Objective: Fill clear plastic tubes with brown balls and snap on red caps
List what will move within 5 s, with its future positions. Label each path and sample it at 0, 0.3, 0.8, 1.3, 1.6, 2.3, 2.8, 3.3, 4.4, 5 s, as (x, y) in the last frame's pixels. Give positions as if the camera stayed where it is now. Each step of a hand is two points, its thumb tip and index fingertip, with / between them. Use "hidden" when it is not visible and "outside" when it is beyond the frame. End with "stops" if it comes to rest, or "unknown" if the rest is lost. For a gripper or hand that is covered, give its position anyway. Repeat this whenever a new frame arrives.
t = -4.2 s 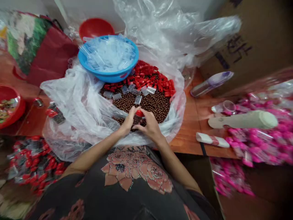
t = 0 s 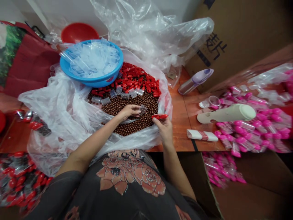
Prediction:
clear plastic tube: (142, 110) (142, 113) (138, 116) (134, 117) (134, 117) (133, 118) (129, 123) (125, 130) (116, 131) hidden
red plastic cap: (159, 117) (159, 111) (150, 107) (136, 110) (133, 109) (133, 112) (128, 114) (126, 123) (117, 123) hidden
left hand: (143, 113)/(142, 109) (141, 116)/(141, 112) (138, 119)/(139, 114) (137, 120)/(138, 114) (136, 120)/(135, 115) (136, 120)/(139, 115) (121, 108)/(132, 115) (127, 117)/(129, 120) (113, 117)/(118, 118) (29, 98)/(29, 97)
right hand: (154, 118)/(157, 115) (155, 114)/(156, 108) (148, 113)/(149, 107) (137, 119)/(138, 109) (134, 122)/(136, 107) (141, 117)/(138, 112) (129, 127)/(130, 113) (123, 135)/(126, 118) (118, 134)/(116, 118) (122, 132)/(118, 125)

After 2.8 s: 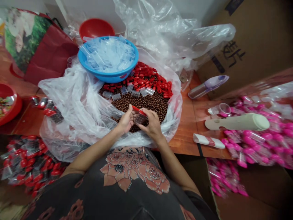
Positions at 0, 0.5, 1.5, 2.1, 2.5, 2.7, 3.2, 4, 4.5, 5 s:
clear plastic tube: (140, 119) (135, 125) (129, 125) hidden hidden hidden hidden hidden hidden hidden
red plastic cap: (139, 111) (136, 119) (128, 118) hidden hidden hidden hidden hidden hidden hidden
clear plastic tube: (116, 96) (116, 96) (116, 96) (116, 96) (118, 100) (127, 104) (143, 105) (143, 106) (145, 108) (145, 110)
red plastic cap: hidden hidden hidden hidden hidden hidden (166, 95) (157, 101) (154, 101) (149, 102)
left hand: (133, 104)/(142, 112) (137, 114)/(139, 116) (125, 112)/(129, 113) (49, 85)/(49, 83) (119, 102)/(121, 99) (126, 107)/(129, 102) (142, 109)/(144, 104) (144, 109)/(142, 106) (143, 112)/(145, 107) (144, 114)/(143, 109)
right hand: (138, 123)/(142, 110) (132, 130)/(137, 114) (127, 128)/(128, 113) (130, 127)/(127, 121) (137, 125)/(133, 119) (147, 118)/(144, 113) (167, 100)/(163, 94) (161, 102)/(163, 100) (160, 103)/(158, 99) (153, 107)/(154, 99)

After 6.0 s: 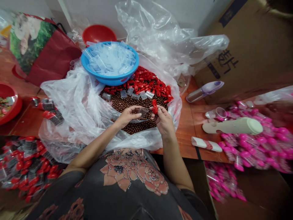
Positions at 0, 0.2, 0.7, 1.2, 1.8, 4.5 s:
clear plastic tube: (144, 112) (144, 113) (142, 114) (141, 116) (140, 120) hidden
red plastic cap: (154, 107) (153, 109) (143, 108) (140, 110) (139, 112) hidden
left hand: (143, 115)/(143, 108) (143, 116)/(144, 109) (144, 118)/(146, 112) (142, 118)/(144, 113) (140, 116)/(139, 115) (111, 99)/(112, 97)
right hand: (158, 108)/(156, 107) (158, 109)/(155, 107) (148, 113)/(145, 108) (145, 117)/(141, 108) (137, 125)/(141, 111) (160, 98)/(156, 95)

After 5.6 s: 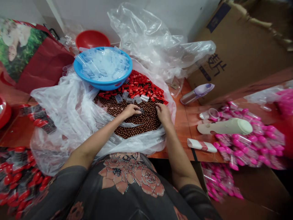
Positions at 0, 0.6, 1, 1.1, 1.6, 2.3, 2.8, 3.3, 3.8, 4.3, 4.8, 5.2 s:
clear plastic tube: (139, 111) (136, 113) (133, 111) (131, 110) (132, 111) (136, 117) (136, 121) (134, 124) (130, 124) (130, 126) (127, 129) (124, 133)
red plastic cap: hidden hidden hidden hidden (151, 97) (143, 110) (139, 117) (137, 119) (133, 120) (133, 119) (128, 121) (125, 126)
left hand: (142, 113)/(141, 111) (138, 116)/(138, 111) (134, 116)/(136, 108) (132, 114)/(133, 106) (133, 116)/(135, 108) (136, 120)/(138, 113) (136, 122)/(139, 116) (135, 123)/(138, 119) (132, 123)/(134, 117) (132, 124)/(130, 112) (126, 115)/(132, 115) (125, 120)/(131, 118)
right hand: (157, 106)/(155, 103) (150, 99)/(151, 97) (150, 98)/(148, 97) (151, 98)/(149, 98) (151, 98)/(151, 94) (143, 112)/(142, 106) (142, 116)/(137, 114) (140, 122)/(135, 114) (137, 124)/(133, 116) (126, 132)/(131, 115) (123, 133)/(127, 119) (121, 138)/(125, 125)

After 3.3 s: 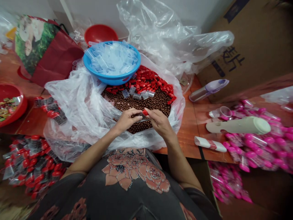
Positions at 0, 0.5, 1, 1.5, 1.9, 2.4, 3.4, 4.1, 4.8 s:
clear plastic tube: (142, 117) (138, 118) (137, 120) (135, 122) (132, 126) hidden hidden hidden hidden
red plastic cap: (145, 112) (140, 114) (140, 114) (135, 115) (132, 120) hidden hidden hidden hidden
clear plastic tube: (125, 94) (125, 94) (125, 94) (125, 94) (125, 94) (125, 94) (131, 105) (148, 103) (150, 103)
left hand: (142, 117)/(145, 113) (139, 116)/(141, 111) (139, 118)/(137, 106) (134, 109)/(139, 109) (132, 114)/(137, 112) (25, 86)/(35, 89) (131, 107)/(132, 104) (150, 106)/(150, 104) (152, 105)/(149, 102)
right hand: (148, 116)/(143, 108) (144, 118)/(140, 110) (133, 126)/(138, 109) (130, 126)/(134, 113) (128, 131)/(132, 119) (133, 123)/(132, 112) (164, 102)/(161, 102) (170, 105)/(170, 100) (166, 108)/(168, 102)

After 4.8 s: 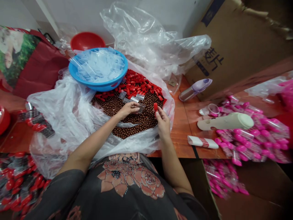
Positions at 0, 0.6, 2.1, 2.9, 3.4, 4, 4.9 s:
clear plastic tube: (140, 108) (141, 113) (135, 123) (120, 125) hidden hidden hidden
red plastic cap: (156, 107) (155, 107) (136, 116) (121, 117) hidden hidden hidden
clear plastic tube: (127, 101) (127, 101) (127, 101) (127, 101) (127, 101) (131, 105) (147, 112)
red plastic cap: hidden hidden hidden hidden hidden (156, 108) (163, 119)
left hand: (141, 109)/(140, 106) (141, 116)/(140, 110) (132, 113)/(136, 113) (116, 111)/(122, 110) unknown
right hand: (156, 112)/(157, 105) (153, 112)/(153, 104) (130, 129)/(135, 111) (121, 132)/(123, 114) (159, 98)/(156, 93) (156, 112)/(157, 106) (160, 121)/(162, 116)

